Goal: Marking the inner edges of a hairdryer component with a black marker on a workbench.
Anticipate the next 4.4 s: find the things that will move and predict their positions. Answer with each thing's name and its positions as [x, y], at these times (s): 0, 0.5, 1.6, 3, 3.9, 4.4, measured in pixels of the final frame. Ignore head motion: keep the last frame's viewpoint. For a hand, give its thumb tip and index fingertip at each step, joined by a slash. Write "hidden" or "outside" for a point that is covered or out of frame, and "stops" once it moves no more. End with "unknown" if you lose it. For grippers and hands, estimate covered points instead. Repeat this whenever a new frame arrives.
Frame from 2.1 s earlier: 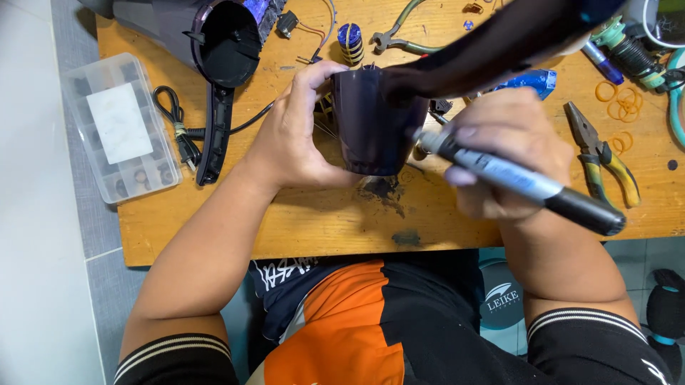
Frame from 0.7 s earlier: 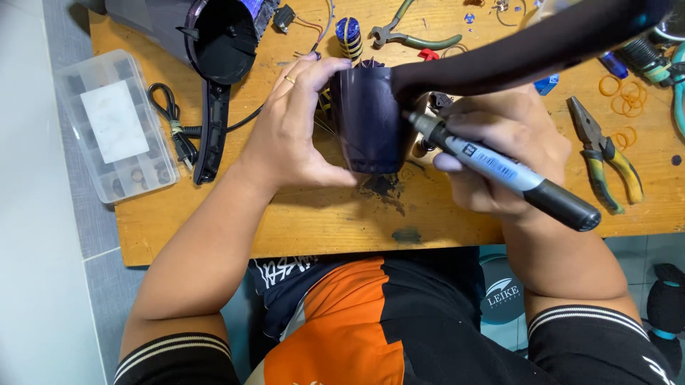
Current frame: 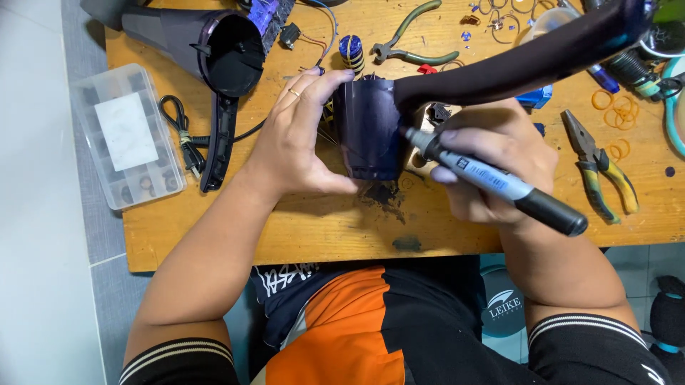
black marker with light blue label: [492, 180] [490, 191] [500, 175] [493, 195] [503, 182] [491, 172]
left hand: [368, 189]/[341, 77] [367, 185]/[343, 75] [375, 182]/[340, 76] [379, 179]/[339, 72] [374, 171]/[340, 75] [376, 166]/[340, 82]
right hand: [435, 165]/[444, 137] [430, 182]/[433, 165] [442, 163]/[464, 124] [433, 184]/[440, 158] [450, 167]/[468, 135] [432, 158]/[471, 126]

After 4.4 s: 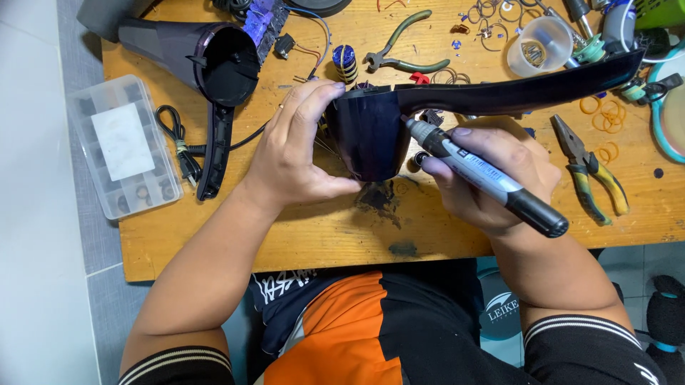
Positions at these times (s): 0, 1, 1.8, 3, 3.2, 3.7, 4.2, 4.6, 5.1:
black marker with light blue label: [484, 175] [485, 176] [485, 172] [480, 172] [472, 166] [475, 178] [463, 171] [465, 167] [467, 164]
left hand: [372, 171]/[335, 90] [381, 181]/[338, 99] [388, 180]/[351, 111] [377, 178]/[341, 92] [372, 178]/[343, 92] [365, 170]/[343, 90] [364, 165]/[343, 89] [363, 166]/[345, 90] [357, 163]/[345, 88]
right hand: [426, 163]/[463, 132] [430, 167]/[465, 137] [432, 158]/[468, 133] [428, 160]/[452, 134] [420, 151]/[450, 131] [425, 161]/[443, 140] [415, 151]/[441, 133] [420, 147]/[441, 128] [426, 145]/[443, 127]

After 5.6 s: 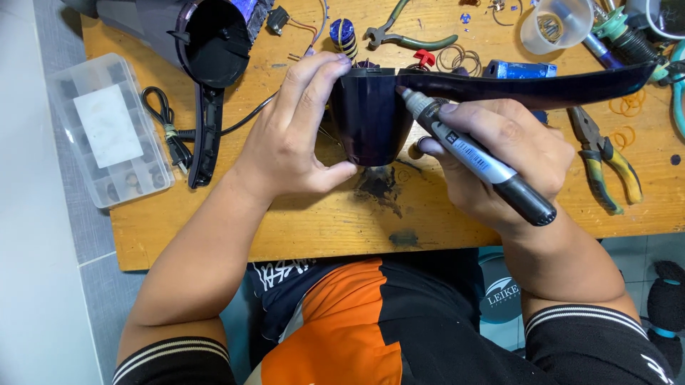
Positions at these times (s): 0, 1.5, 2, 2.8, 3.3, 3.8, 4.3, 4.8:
dark purple hairdryer rear shell with handle: [393, 103] [390, 91] [388, 88] [391, 95] [391, 97] [392, 92] [393, 97] [393, 103]
black marker with light blue label: [476, 156] [469, 195] [480, 200] [488, 163] [480, 183] [480, 183] [471, 181] [494, 170]
left hand: [353, 155]/[342, 66] [352, 158]/[332, 53] [353, 155]/[329, 50] [357, 156]/[329, 57] [357, 153]/[333, 56] [361, 153]/[327, 52] [358, 154]/[334, 58] [357, 159]/[337, 64]
right hand: [424, 135]/[445, 113] [412, 186]/[422, 161] [417, 190]/[430, 166] [431, 149]/[450, 119] [421, 179]/[429, 154] [419, 167]/[441, 143] [418, 175]/[424, 160] [437, 155]/[456, 126]

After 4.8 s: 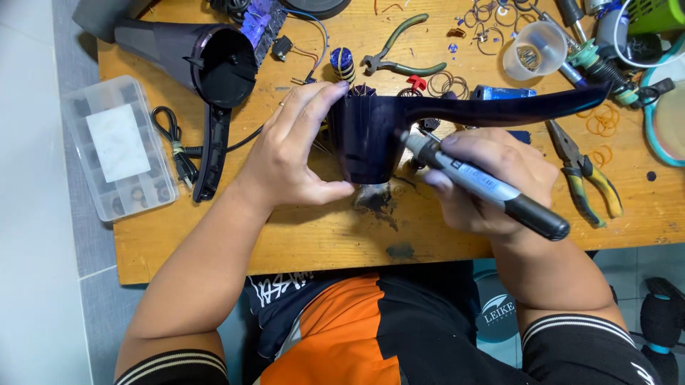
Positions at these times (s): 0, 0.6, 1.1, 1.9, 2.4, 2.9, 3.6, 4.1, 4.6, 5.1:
black marker with light blue label: [482, 184] [478, 185] [469, 189] [471, 165] [480, 164] [485, 168] [474, 160] [494, 163] [483, 150] [500, 144]
left hand: [355, 175]/[339, 89] [356, 171]/[340, 91] [353, 173]/[341, 91] [359, 173]/[345, 95] [365, 178]/[347, 95] [360, 176]/[347, 95] [359, 173]/[349, 97] [359, 173]/[348, 97] [364, 178]/[343, 97] [364, 187]/[349, 98]
right hand: [430, 170]/[446, 144] [426, 165]/[447, 147] [423, 176]/[429, 159] [424, 150]/[443, 123] [431, 151]/[452, 124] [435, 160]/[445, 133] [427, 149]/[443, 124] [445, 157]/[457, 126] [440, 147]/[449, 115] [456, 138]/[459, 109]

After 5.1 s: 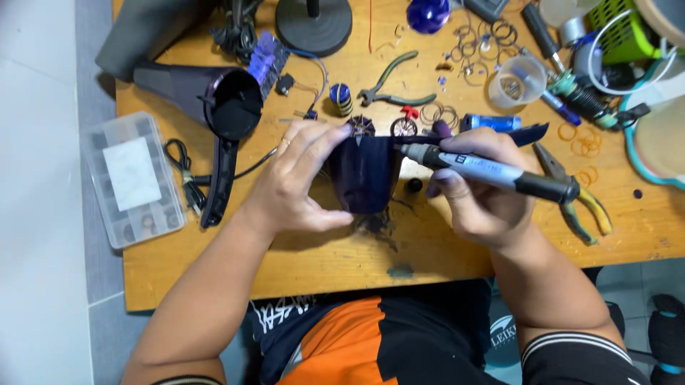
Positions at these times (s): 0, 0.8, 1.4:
black marker with light blue label: [486, 171] [478, 170] [472, 183]
left hand: [363, 212]/[347, 132] [365, 198]/[335, 120] [367, 195]/[338, 125]
right hand: [445, 166]/[447, 140] [439, 166]/[452, 143] [427, 181]/[432, 165]

